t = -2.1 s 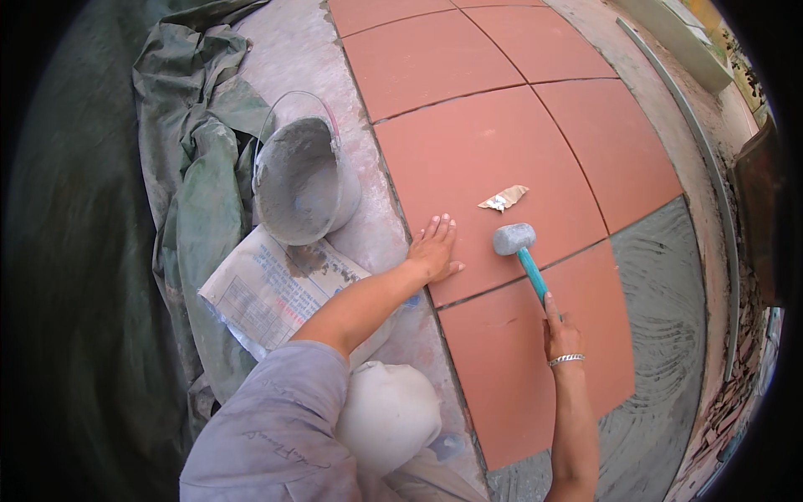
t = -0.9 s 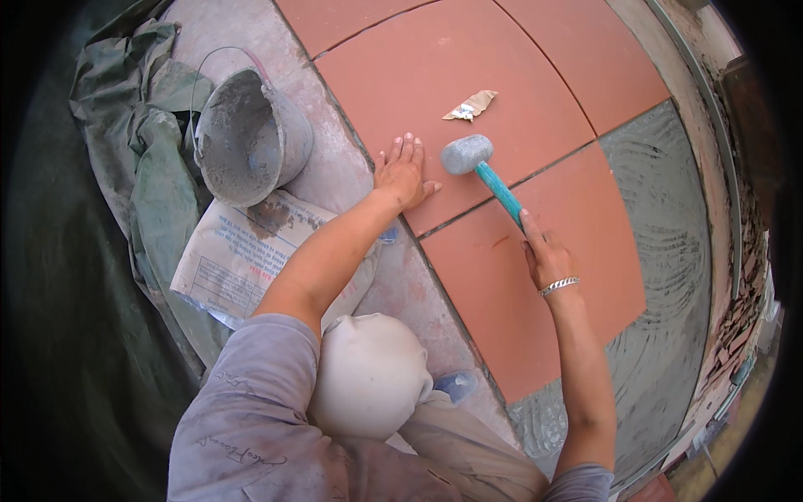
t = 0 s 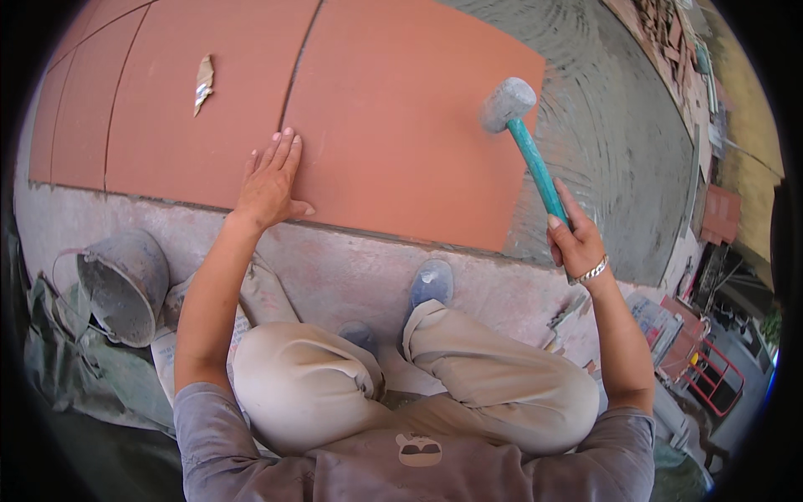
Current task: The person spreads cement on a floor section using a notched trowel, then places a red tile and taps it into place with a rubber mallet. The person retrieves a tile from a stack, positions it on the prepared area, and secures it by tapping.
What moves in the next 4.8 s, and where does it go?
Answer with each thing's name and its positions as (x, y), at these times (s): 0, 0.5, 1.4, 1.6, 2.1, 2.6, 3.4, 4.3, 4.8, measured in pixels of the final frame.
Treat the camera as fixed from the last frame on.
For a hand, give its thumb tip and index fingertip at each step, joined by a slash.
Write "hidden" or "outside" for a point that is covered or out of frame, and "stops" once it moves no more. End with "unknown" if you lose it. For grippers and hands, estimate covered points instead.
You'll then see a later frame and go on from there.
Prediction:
rubber mallet with teal handle: (523, 137) (530, 192) (381, 40) (364, 19) (374, 51) outside (293, 6) outside outside
left hand: (300, 208)/(291, 136) (285, 215)/(300, 143) (290, 212)/(288, 145) (290, 210)/(289, 147) (279, 134)/(256, 89) (278, 122)/(250, 75) (275, 116)/(252, 71) (269, 93)/(256, 36) (268, 92)/(256, 36)
right hand: (550, 221)/(554, 184) (537, 272)/(544, 241) (442, 84)/(429, 50) (441, 86)/(426, 52) (434, 105)/(418, 66) (338, 51)/(331, 11) (335, 47)/(330, 22) (272, 25)/(266, 3) (258, 18)/outside

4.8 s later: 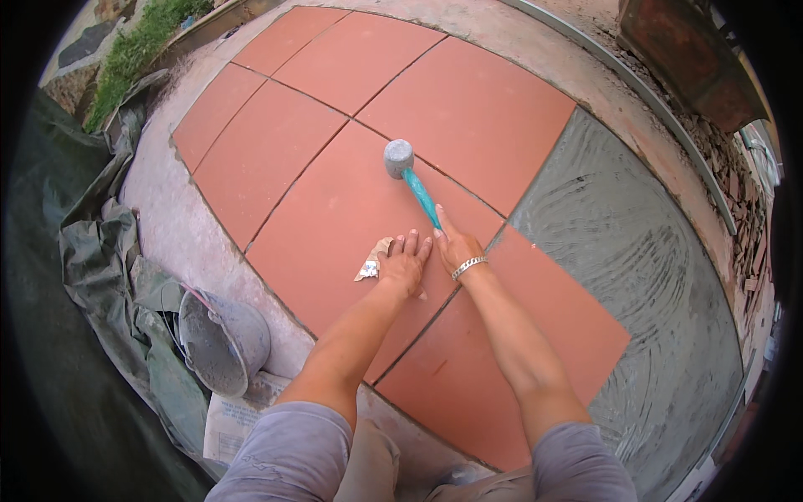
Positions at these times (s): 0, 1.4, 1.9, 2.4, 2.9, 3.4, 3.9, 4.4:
rubber mallet with teal handle: (412, 179) (465, 239) (485, 379) (464, 285) (456, 272) (567, 398) (592, 458) (572, 455)
left hand: (419, 298)/(429, 239) (416, 296)/(426, 236) (417, 288)/(424, 235) (407, 310)/(413, 281) (399, 304)/(411, 281) (393, 291)/(403, 267) (478, 343)/(482, 311) unknown
right hand: (439, 233)/(441, 207) (490, 295)/(493, 269) (503, 429)/(512, 407) (482, 359)/(490, 330) (472, 332)/(475, 304) (545, 452)/(565, 426) outside/(571, 489) outside/(560, 487)

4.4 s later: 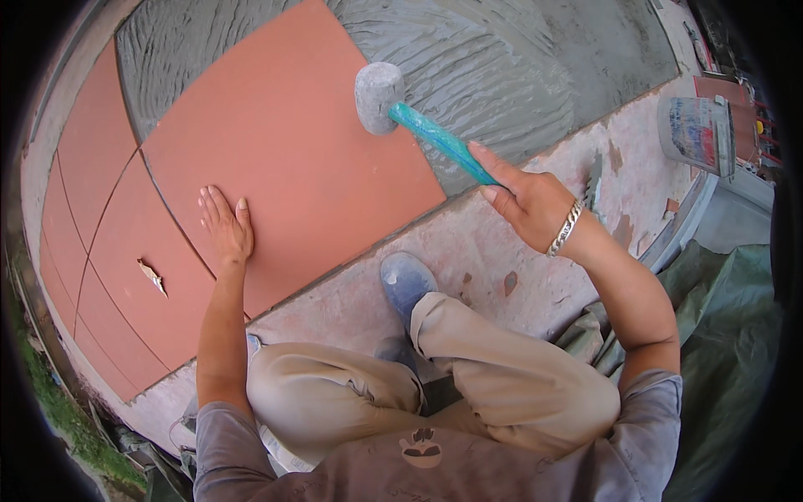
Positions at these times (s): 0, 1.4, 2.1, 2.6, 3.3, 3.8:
rubber mallet with teal handle: (412, 120) (402, 176) (361, 176) (325, 125) (361, 156) (362, 196)
right hand: (494, 198)/(479, 156) (489, 217)/(463, 175) (472, 209)/(426, 170) (445, 167)/(390, 129) (459, 193)/(423, 153) (455, 229)/(427, 190)

